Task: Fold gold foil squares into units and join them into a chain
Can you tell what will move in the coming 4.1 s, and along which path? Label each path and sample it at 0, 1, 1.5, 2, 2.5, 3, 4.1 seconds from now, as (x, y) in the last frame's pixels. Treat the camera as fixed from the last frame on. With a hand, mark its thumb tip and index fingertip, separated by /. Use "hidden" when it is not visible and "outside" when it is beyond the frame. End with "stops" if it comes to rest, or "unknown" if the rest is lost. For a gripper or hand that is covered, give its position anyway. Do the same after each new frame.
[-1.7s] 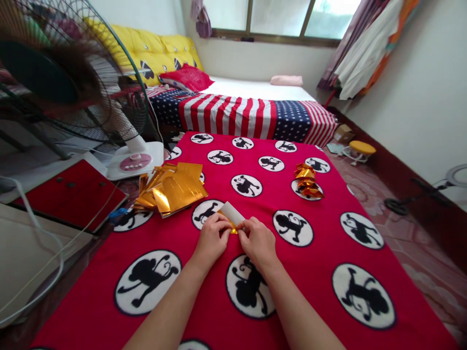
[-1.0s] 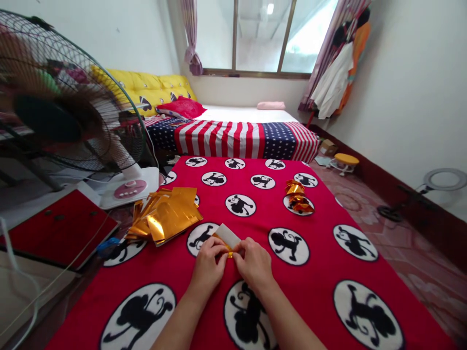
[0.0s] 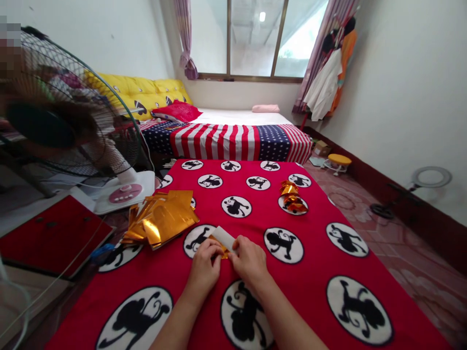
folded gold foil square: (222, 241) (223, 241) (237, 244) (239, 249) (240, 247) stops
left hand: (218, 253)/(223, 256) (222, 252)/(226, 255) (228, 257)/(234, 257) stops
right hand: (232, 253)/(235, 249) (238, 245)/(240, 247) (240, 263)/(238, 260) (246, 266)/(238, 261) (239, 266)/(235, 267) (239, 259)/(241, 262) (241, 257)/(242, 261)

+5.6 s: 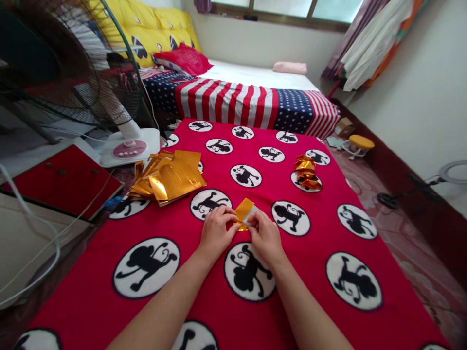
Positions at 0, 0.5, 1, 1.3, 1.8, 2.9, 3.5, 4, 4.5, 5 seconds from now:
folded gold foil square: (246, 213) (245, 213) (243, 212) (245, 214) (240, 221) (246, 218) (241, 229) (236, 226) stops
left hand: (238, 223)/(239, 223) (238, 225)/(239, 224) (238, 226)/(239, 223) (238, 226)/(239, 223) (238, 226)/(240, 223) (237, 226)/(240, 224) (230, 209)/(233, 211) (234, 215)/(239, 213) (238, 217)/(243, 217) (235, 229)/(242, 227)
right hand: (253, 228)/(250, 224) (243, 220)/(250, 218) (243, 218)/(249, 218) (256, 205)/(256, 207) (237, 209)/(238, 210) (245, 203)/(243, 201) (257, 231)/(254, 230) (253, 244)/(246, 239) (247, 237)/(241, 240) (244, 235)/(242, 236)

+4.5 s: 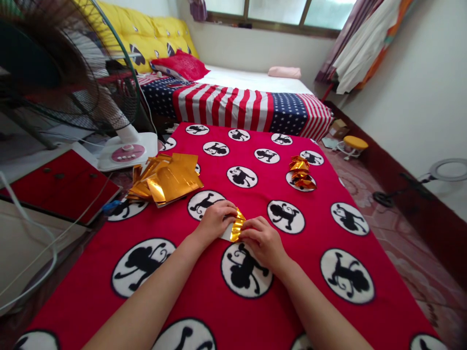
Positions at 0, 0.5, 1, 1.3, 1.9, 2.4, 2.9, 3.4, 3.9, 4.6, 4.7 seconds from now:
left hand: (234, 217)/(239, 217) (232, 228)/(238, 226) (228, 234)/(231, 236) (230, 234)/(230, 239) (229, 236)/(227, 242) (228, 236)/(227, 242) (228, 236)/(228, 239) (231, 236)/(236, 231) stops
right hand: (243, 235)/(238, 238) (241, 234)/(238, 235) (239, 231)/(240, 233) (239, 231)/(240, 233) (239, 230)/(241, 234) (238, 229)/(241, 233) (238, 229)/(241, 233) (245, 229)/(243, 228) (242, 232)/(238, 233) (239, 234)/(235, 236) (239, 236)/(234, 238)

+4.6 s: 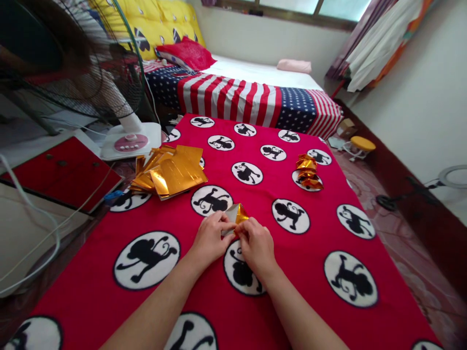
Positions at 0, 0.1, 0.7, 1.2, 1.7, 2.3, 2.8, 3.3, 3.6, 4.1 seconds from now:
left hand: (233, 235)/(238, 229) (233, 234)/(239, 230) (211, 218)/(226, 217) (224, 225)/(232, 228) (235, 242)/(237, 243) (236, 241)/(236, 242) (234, 237)/(235, 238) (234, 235)/(233, 238) (233, 235)/(230, 239) (232, 235)/(228, 239)

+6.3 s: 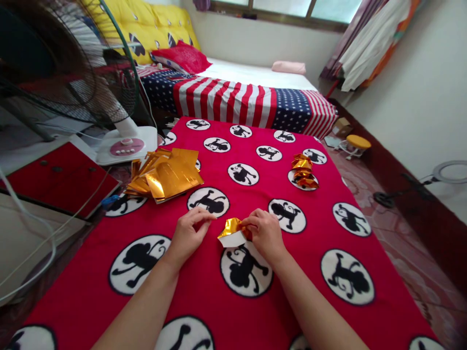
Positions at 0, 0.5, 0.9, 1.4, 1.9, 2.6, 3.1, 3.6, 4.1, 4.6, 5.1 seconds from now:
folded gold foil square: (233, 232) (234, 232) (234, 233) (232, 231) (236, 230) (235, 229) (235, 229) (233, 230) (233, 229) (231, 224) (231, 223)
left hand: (211, 221)/(217, 221) (227, 239)/(227, 231) (225, 233)/(226, 232) (222, 228)/(226, 231) (228, 233)/(242, 232) (229, 235)/(242, 232) (228, 232)/(240, 234) (220, 235)/(229, 238) (221, 234)/(227, 235) (223, 229)/(224, 231) (223, 225)/(222, 230)
right hand: (251, 225)/(241, 225) (251, 225)/(241, 226) (249, 231)/(244, 232) (244, 232)/(242, 234) (244, 231)/(245, 233) (249, 229)/(242, 230) (246, 228)/(240, 229) (247, 234)/(237, 234) (246, 238)/(237, 232) (243, 229)/(238, 228) (244, 226)/(243, 225)

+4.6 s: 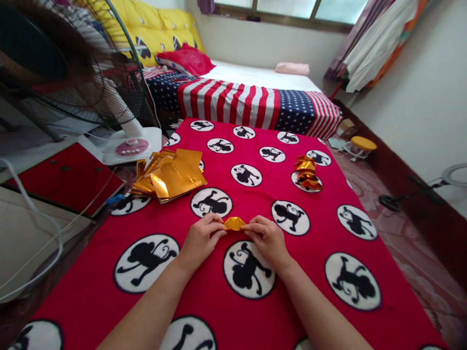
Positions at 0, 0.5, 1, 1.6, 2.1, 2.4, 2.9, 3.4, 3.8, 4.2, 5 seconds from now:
left hand: (226, 230)/(227, 232) (226, 225)/(225, 230) (225, 224)/(224, 229) (224, 223)/(223, 230) (223, 223)/(222, 229) (223, 224)/(220, 232) (221, 225)/(219, 227) (223, 226)/(218, 225) (225, 224)/(225, 220) (224, 222)/(227, 223) (228, 220)/(228, 221)
right hand: (246, 230)/(241, 229) (247, 227)/(246, 226) (247, 225)/(247, 226) (246, 223)/(247, 226) (246, 222)/(247, 226) (246, 222)/(247, 226) (244, 222)/(246, 225) (245, 222)/(247, 227) (248, 222)/(247, 227) (242, 223)/(239, 223) (237, 224)/(237, 232)

